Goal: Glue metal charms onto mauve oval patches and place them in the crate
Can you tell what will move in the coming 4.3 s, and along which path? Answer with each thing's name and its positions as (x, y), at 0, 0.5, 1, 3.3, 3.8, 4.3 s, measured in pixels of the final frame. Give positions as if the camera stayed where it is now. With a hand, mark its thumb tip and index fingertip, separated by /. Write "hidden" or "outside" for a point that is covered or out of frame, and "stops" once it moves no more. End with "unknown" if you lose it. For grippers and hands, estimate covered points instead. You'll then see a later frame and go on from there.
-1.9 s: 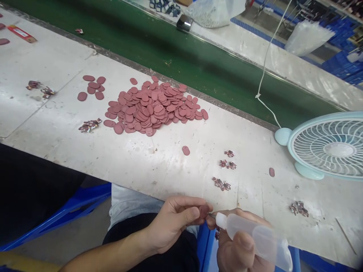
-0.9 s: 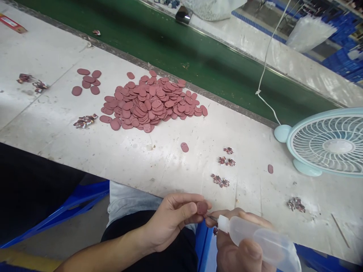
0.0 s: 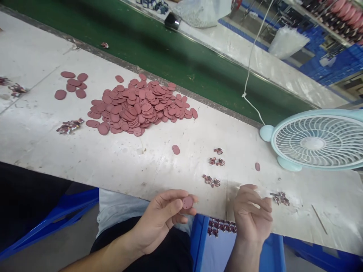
mauve oval patch: (188, 202) (184, 200) (191, 206) (218, 248) (210, 244) (231, 246)
metal charm: (216, 183) (223, 190) (218, 222) (219, 245) (210, 242) (231, 245)
mauve oval patch: (176, 150) (176, 150) (176, 150) hidden hidden (175, 181)
left hand: (184, 200)/(188, 196) (181, 197)/(185, 194) (189, 210)/(190, 201) unknown
right hand: (265, 200)/(261, 189) (221, 191)/(219, 182) (210, 220)/(211, 217) (219, 249)/(217, 247) (211, 240)/(210, 240) (249, 247)/(243, 245)

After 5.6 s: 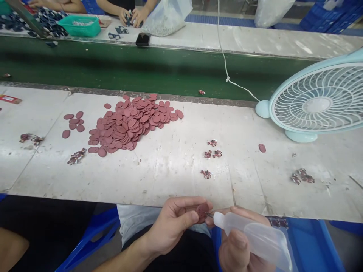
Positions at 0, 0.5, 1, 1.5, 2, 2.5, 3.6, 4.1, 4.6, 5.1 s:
clear glue bottle: (256, 238) (256, 237) (252, 237) (263, 177) hidden hidden (264, 173) stops
mauve oval patch: (202, 210) (201, 208) (201, 206) (186, 186) (174, 177) hidden (193, 200) (198, 201) (264, 240) (245, 240)
metal charm: (202, 92) (202, 92) (202, 92) (202, 92) (222, 75) (210, 75) (202, 199) (207, 199) (283, 245) (250, 242)
left hand: (200, 213)/(206, 200) (198, 209)/(204, 198) (198, 207)/(204, 198) (182, 187)/(187, 180) (167, 175)/(178, 172) unknown

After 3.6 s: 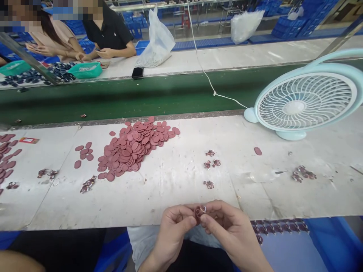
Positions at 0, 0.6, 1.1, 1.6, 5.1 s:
mauve oval patch: (198, 213) (202, 213) (277, 247) (265, 253) hidden
metal charm: (202, 210) (208, 210) (295, 247) (271, 254) hidden
left hand: (197, 217)/(196, 221) (202, 218)/(201, 224) (185, 203)/(186, 201) (187, 200)/(188, 198) (182, 152)/(181, 149)
right hand: (200, 215)/(199, 212) (206, 216)/(205, 212) (291, 259)/(288, 251) (263, 253)/(264, 252) (260, 188)/(251, 188)

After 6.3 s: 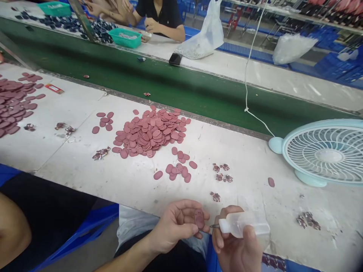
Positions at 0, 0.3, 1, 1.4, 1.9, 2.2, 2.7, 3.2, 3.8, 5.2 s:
clear glue bottle: (244, 224) (249, 231) (248, 250) (249, 251) (253, 255) (270, 223) hidden hidden (267, 209) (267, 209)
mauve oval patch: (199, 218) (201, 220) (202, 224) (201, 223) (203, 224) (201, 222) (181, 205) (177, 209) (187, 215) (200, 228)
metal charm: (147, 94) (147, 94) (147, 94) (147, 94) (147, 94) (147, 94) (147, 94) (164, 145) (192, 223) (206, 225)
left hand: (201, 229)/(202, 209) (198, 217)/(199, 215) (201, 227)/(206, 216) (201, 224)/(205, 214) (202, 225)/(205, 216) (200, 224)/(203, 213) (178, 205)/(182, 197) (172, 207)/(177, 200) (182, 221)/(184, 207) (197, 232)/(197, 233)
right hand: (247, 224)/(229, 213) (253, 233)/(233, 215) (230, 236)/(230, 225) (229, 235)/(230, 227) (236, 239)/(235, 227) (245, 228)/(235, 206) (231, 170)/(220, 173) (193, 104)/(197, 101) (199, 225)/(198, 218) (205, 231)/(202, 224)

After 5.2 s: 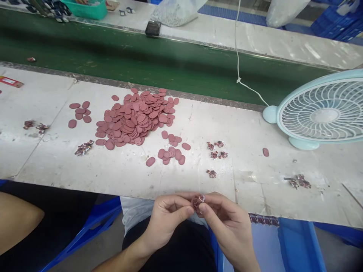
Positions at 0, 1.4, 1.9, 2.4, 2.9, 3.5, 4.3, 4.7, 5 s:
clear glue bottle: (262, 178) (262, 178) (262, 178) (262, 178) (268, 186) (262, 220) (253, 225) (255, 227) (257, 229)
mauve oval patch: (196, 204) (263, 239) (246, 231) (251, 224) hidden hidden hidden hidden hidden
metal charm: (200, 200) (264, 237) (246, 230) (251, 223) hidden hidden hidden hidden hidden
mauve oval patch: (150, 162) hidden hidden (140, 180) (200, 202) (201, 206) (204, 207) stops
right hand: (201, 206)/(198, 200) (266, 237)/(265, 238) (242, 227)/(244, 227) (282, 231)/(274, 230) (280, 180)/(267, 172) (256, 219)/(241, 203) (236, 219)/(234, 205) unknown

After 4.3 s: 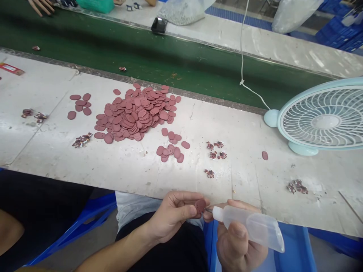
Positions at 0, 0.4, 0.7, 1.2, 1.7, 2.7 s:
clear glue bottle: (250, 226) (252, 228) (254, 230) (263, 195) (256, 184) (256, 184)
mauve oval patch: (200, 206) (200, 206) (201, 206) (197, 203) (184, 191) (189, 200)
metal charm: (209, 174) (209, 174) (209, 174) (209, 174) (209, 174) (197, 199)
left hand: (197, 209)/(202, 197) (198, 209)/(203, 197) (198, 209)/(205, 197) (195, 205)/(200, 194) (181, 191)/(186, 182) (188, 205)/(186, 206)

